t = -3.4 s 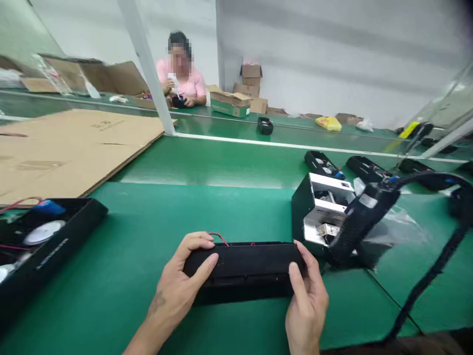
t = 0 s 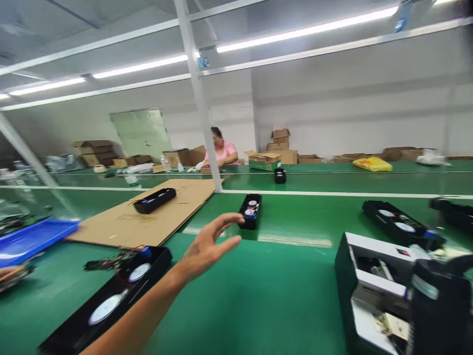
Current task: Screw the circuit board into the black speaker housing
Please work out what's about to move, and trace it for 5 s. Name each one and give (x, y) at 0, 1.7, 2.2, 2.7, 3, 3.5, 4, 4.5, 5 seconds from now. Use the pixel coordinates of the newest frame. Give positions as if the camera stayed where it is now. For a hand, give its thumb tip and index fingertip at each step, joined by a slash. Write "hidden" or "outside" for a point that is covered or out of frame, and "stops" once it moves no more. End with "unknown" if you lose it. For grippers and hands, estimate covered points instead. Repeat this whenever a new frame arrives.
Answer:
black speaker housing: (111, 301) outside outside outside outside outside outside outside outside
green circuit board with red wires: (103, 264) (103, 264) (184, 340) outside outside hidden hidden hidden hidden
left hand: (240, 235)/(241, 218) outside/(197, 339) outside/(233, 333) outside outside outside outside outside outside

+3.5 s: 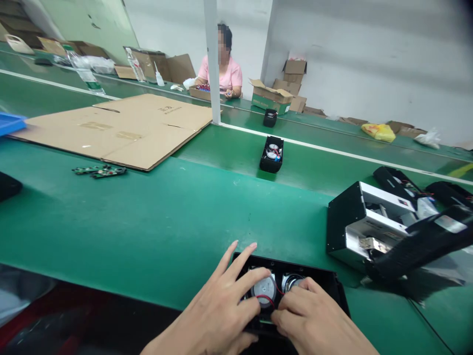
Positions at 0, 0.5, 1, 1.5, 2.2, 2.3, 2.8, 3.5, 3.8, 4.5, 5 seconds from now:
black speaker housing: (285, 298) (288, 299) (281, 271) (280, 268) (276, 266) (276, 267) (276, 268) (282, 269) stops
left hand: (250, 331)/(255, 314) (253, 320)/(255, 319) (266, 293)/(250, 267) (262, 292)/(252, 267) (264, 289)/(255, 268) (264, 290)/(255, 267) (267, 289)/(257, 269) (266, 289)/(255, 268) (268, 285)/(255, 264) (268, 290)/(255, 266) (267, 285)/(255, 262)
right hand: (275, 311)/(277, 329) (272, 335)/(269, 322) (281, 280)/(273, 272) (277, 287)/(277, 271) (275, 285)/(280, 274) (275, 286)/(281, 275) (275, 283)/(282, 280) (271, 289)/(285, 278) (271, 283)/(286, 271) (275, 290)/(280, 269) (270, 284)/(283, 271)

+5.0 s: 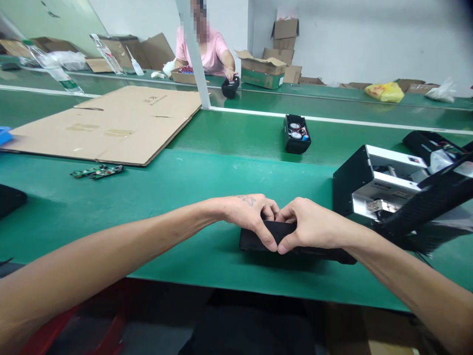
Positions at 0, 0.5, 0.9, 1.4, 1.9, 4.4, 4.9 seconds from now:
black speaker housing: (293, 239) (291, 239) (289, 245) (294, 268) (287, 259) (293, 258) (296, 252)
black electric screwdriver: (432, 204) (432, 204) (432, 204) (445, 192) outside hidden outside
left hand: (276, 255)/(262, 236) (277, 256)/(263, 238) (276, 266)/(265, 247) (268, 299)/(261, 287) (275, 284)/(263, 281) (278, 291)/(271, 279) (282, 287)/(274, 273)
right hand: (279, 254)/(291, 241) (278, 252)/(290, 245) (283, 257)/(277, 246) (429, 196)/(435, 187) outside outside outside

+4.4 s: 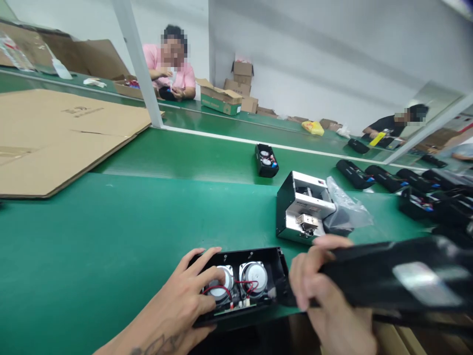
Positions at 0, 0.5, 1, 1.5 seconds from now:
black electric screwdriver: (392, 278) (378, 198) (400, 258) hidden
left hand: (221, 327)/(212, 315) (225, 321)/(216, 307) (228, 315)/(221, 305) (223, 321)/(221, 308)
right hand: (327, 269)/(329, 246) (336, 186)/(343, 191) (359, 256)/(355, 236) (268, 307)/(276, 283)

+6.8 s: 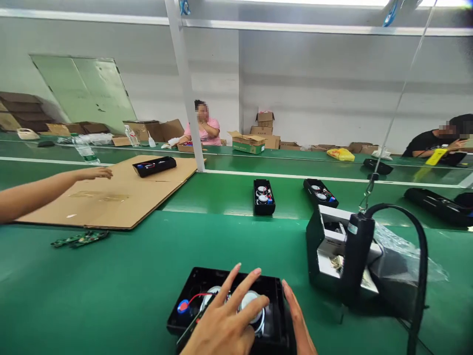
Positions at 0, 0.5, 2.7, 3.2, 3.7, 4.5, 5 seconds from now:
black speaker housing: (231, 310) (240, 329) (250, 347) (250, 354) (253, 353) (262, 336) (247, 316)
green circuit board with red wires: (194, 326) (194, 326) hidden hidden outside hidden hidden
left hand: (250, 322)/(257, 330) (205, 315)/(212, 283) outside/(218, 326) outside/(218, 334) outside/(220, 339) outside/(241, 354) outside/(225, 335)
right hand: (275, 328)/(281, 291) outside/(288, 287) unknown

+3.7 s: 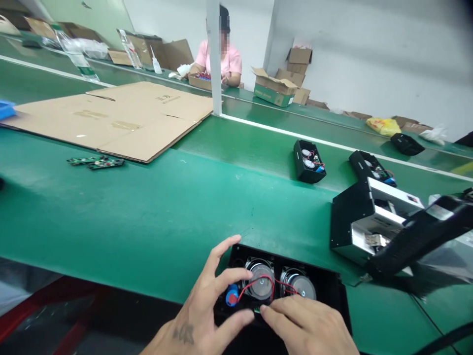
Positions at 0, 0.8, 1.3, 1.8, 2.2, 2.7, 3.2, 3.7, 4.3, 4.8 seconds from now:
black speaker housing: (282, 296) (288, 282) (276, 265) (276, 265) (276, 263) (279, 264) (284, 292) (276, 281) (281, 271) (282, 274)
black electric screwdriver: (418, 234) (418, 234) (418, 234) (418, 234) (418, 234) (418, 234) (418, 234) (441, 245) outside outside
green circuit board with red wires: (260, 311) hidden hidden hidden hidden hidden (289, 309) stops
left hand: (244, 307)/(249, 279) (254, 308)/(265, 290) (267, 295)/(253, 275) (267, 293)/(258, 275) (267, 291)/(258, 276) (267, 291)/(260, 277) (253, 316)/(247, 303) (256, 307)/(248, 300) (261, 290)/(260, 294) (267, 302)/(259, 293)
right hand: (277, 311)/(261, 309) (286, 305)/(264, 290) (276, 285)/(271, 277) (276, 281)/(272, 275) (274, 282)/(269, 271) (276, 280)/(264, 268) (440, 243)/outside (397, 238)/(405, 238) (428, 227)/(444, 232) outside

